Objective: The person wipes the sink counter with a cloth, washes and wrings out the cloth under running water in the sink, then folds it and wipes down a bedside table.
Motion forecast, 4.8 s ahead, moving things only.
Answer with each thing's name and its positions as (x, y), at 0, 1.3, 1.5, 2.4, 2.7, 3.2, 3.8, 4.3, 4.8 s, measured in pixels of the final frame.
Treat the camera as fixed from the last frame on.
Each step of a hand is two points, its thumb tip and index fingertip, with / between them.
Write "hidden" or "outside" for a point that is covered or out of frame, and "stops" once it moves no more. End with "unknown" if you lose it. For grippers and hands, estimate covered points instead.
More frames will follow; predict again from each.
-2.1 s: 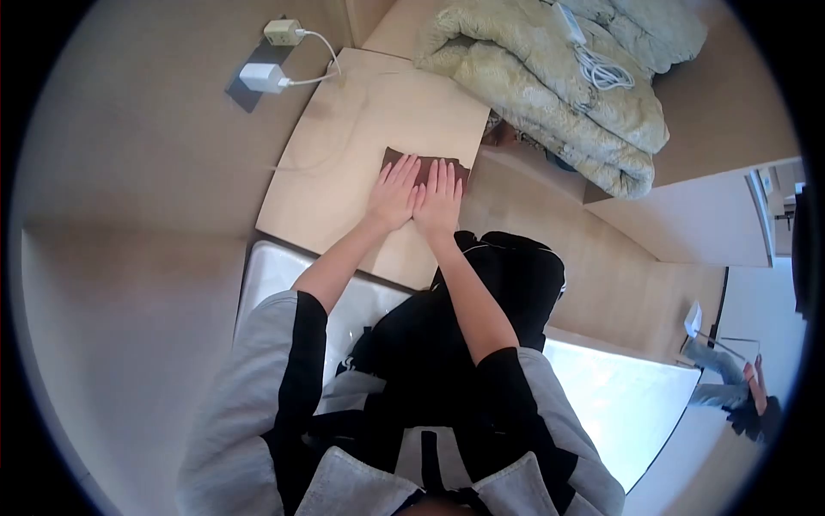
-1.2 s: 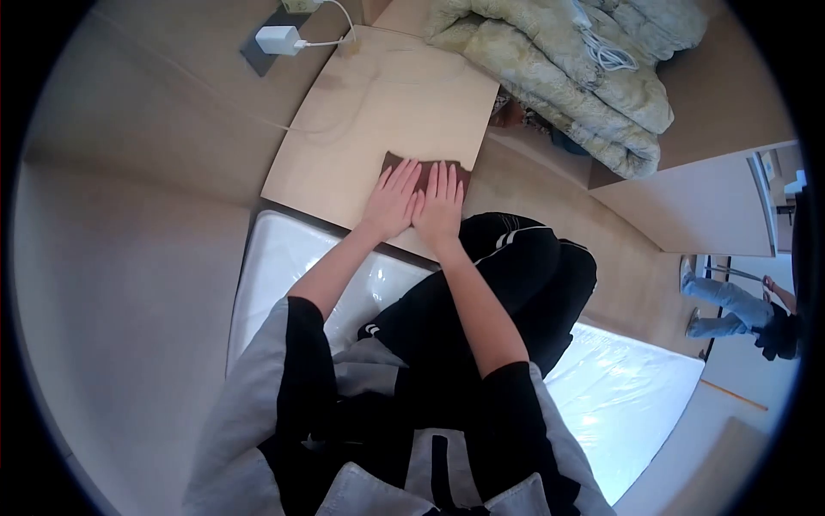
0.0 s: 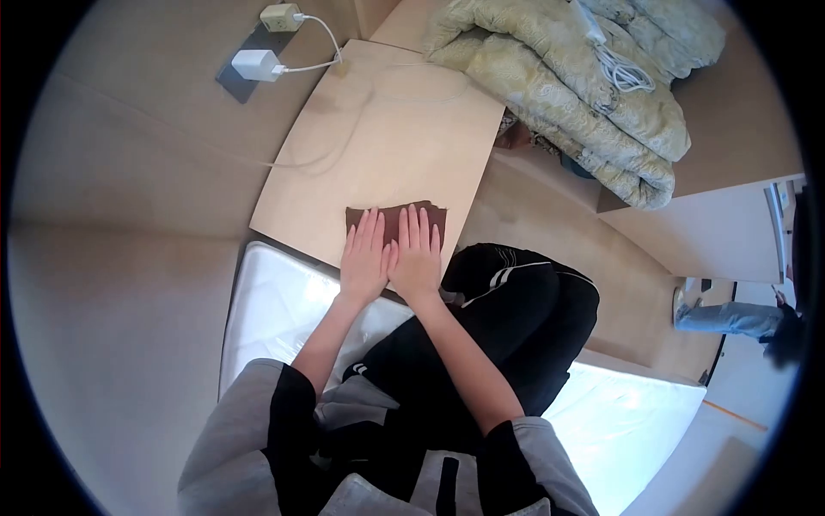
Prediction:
folded brown cloth: (394, 233) (356, 226) (332, 190) (385, 233) (415, 190) (445, 122) (416, 263) (412, 208) (409, 186)
left hand: (389, 246)/(378, 215) (349, 238)/(340, 208) (325, 201)/(319, 172) (381, 246)/(373, 214) (405, 202)/(408, 171) (435, 129)/(438, 105) (412, 275)/(408, 243) (406, 220)/(403, 189) (406, 193)/(396, 165)
right hand: (394, 245)/(407, 212) (353, 236)/(364, 204) (330, 199)/(339, 168) (385, 245)/(395, 212) (412, 202)/(428, 173) (443, 130)/(458, 110) (415, 269)/(435, 240) (411, 214)/(425, 185) (412, 188)/(418, 161)

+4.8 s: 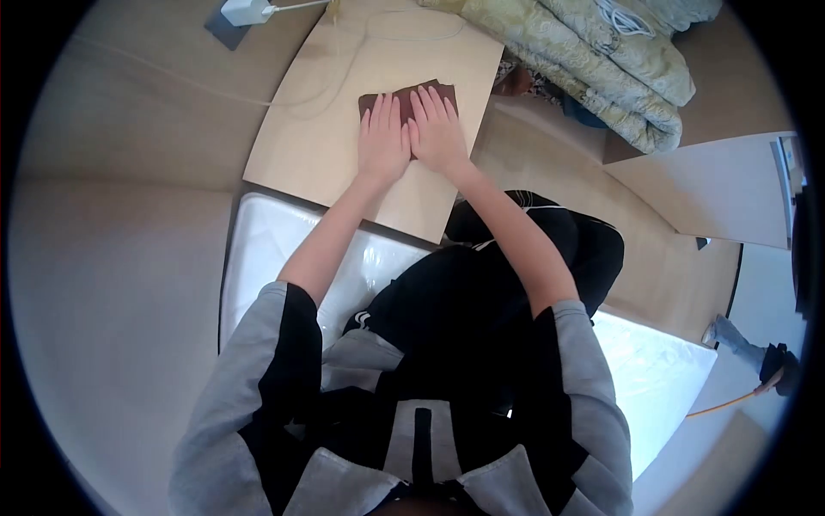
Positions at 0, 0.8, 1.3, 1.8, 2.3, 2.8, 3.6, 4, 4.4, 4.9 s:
folded brown cloth: (409, 119) (398, 132) (400, 118) (397, 169) (401, 97) (406, 144) (414, 98) (415, 103) (413, 158) (415, 118)
left hand: (405, 126)/(394, 99) (393, 143)/(384, 113) (394, 126)/(383, 100) (392, 186)/(383, 153) (395, 104)/(386, 77) (402, 162)/(393, 128) (406, 110)/(402, 82) (408, 115)/(401, 86) (405, 175)/(397, 140) (407, 128)/(399, 95)
right hand: (412, 121)/(417, 94) (400, 139)/(407, 108) (401, 125)/(410, 96) (398, 182)/(402, 148) (400, 102)/(408, 76) (408, 158)/(416, 125) (413, 109)/(427, 78) (415, 112)/(430, 83) (413, 174)/(426, 139) (415, 128)/(427, 97)

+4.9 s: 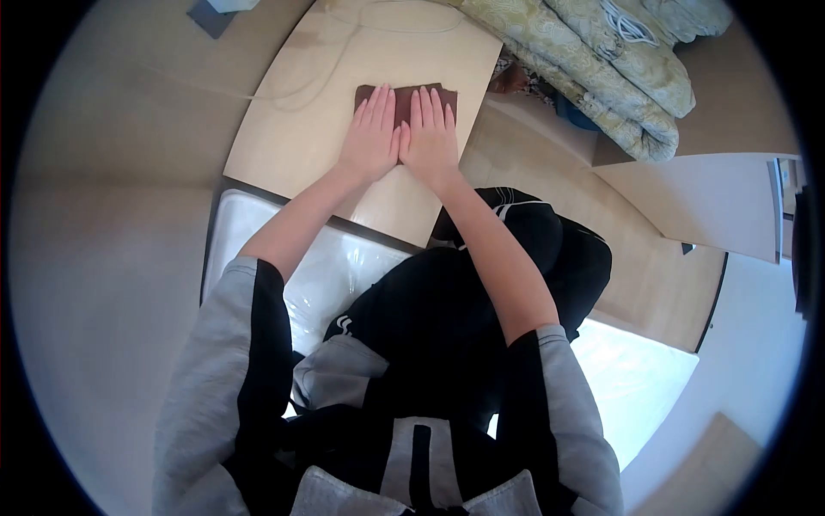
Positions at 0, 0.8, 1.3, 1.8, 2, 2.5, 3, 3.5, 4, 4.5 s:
folded brown cloth: (405, 116) (406, 162) (413, 143) (423, 96) (418, 121) (411, 171) stops
left hand: (396, 127)/(389, 91) (399, 177)/(389, 140) (406, 157)/(399, 120) (416, 106)/(409, 74) (411, 133)/(403, 99) (407, 173)/(397, 138) (406, 173)/(396, 137) unknown
right hand: (405, 126)/(419, 94) (405, 175)/(421, 140) (411, 155)/(424, 122) (423, 106)/(437, 79) (418, 131)/(433, 101) outside outside outside outside unknown

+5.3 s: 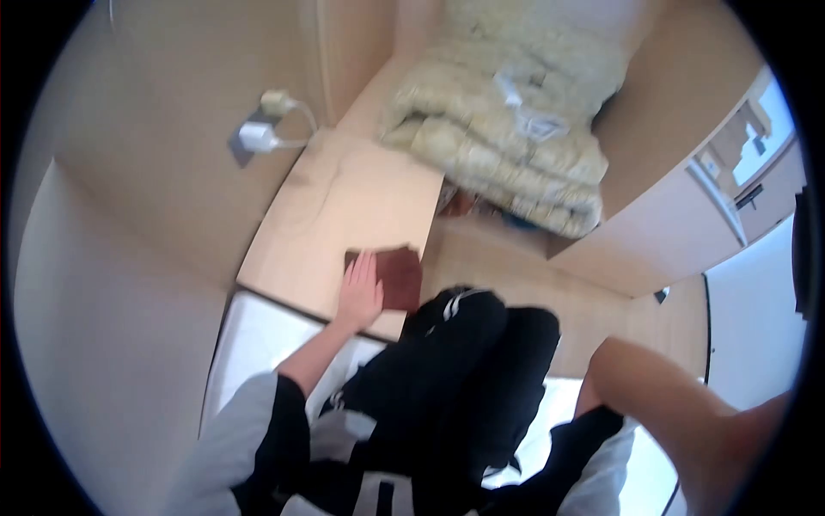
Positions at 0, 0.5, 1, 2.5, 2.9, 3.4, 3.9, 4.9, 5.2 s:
folded brown cloth: (384, 279) (384, 280) (382, 280) (382, 272) (376, 229) (375, 237) (368, 295) (366, 226) (366, 235)
left hand: (380, 283)/(371, 255) (380, 286)/(371, 258) (379, 284)/(371, 256) (377, 275)/(365, 247) (371, 234)/(360, 208) (369, 240)/(356, 215) (365, 295)/(348, 269) (361, 229)/(350, 206) (361, 237)/(348, 215)

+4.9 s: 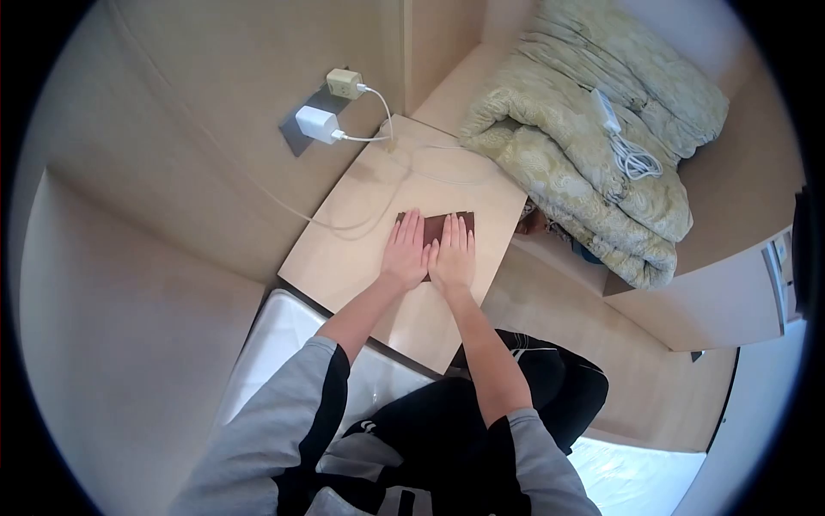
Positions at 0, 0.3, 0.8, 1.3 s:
folded brown cloth: (433, 243) (432, 253) (438, 260) (443, 267)

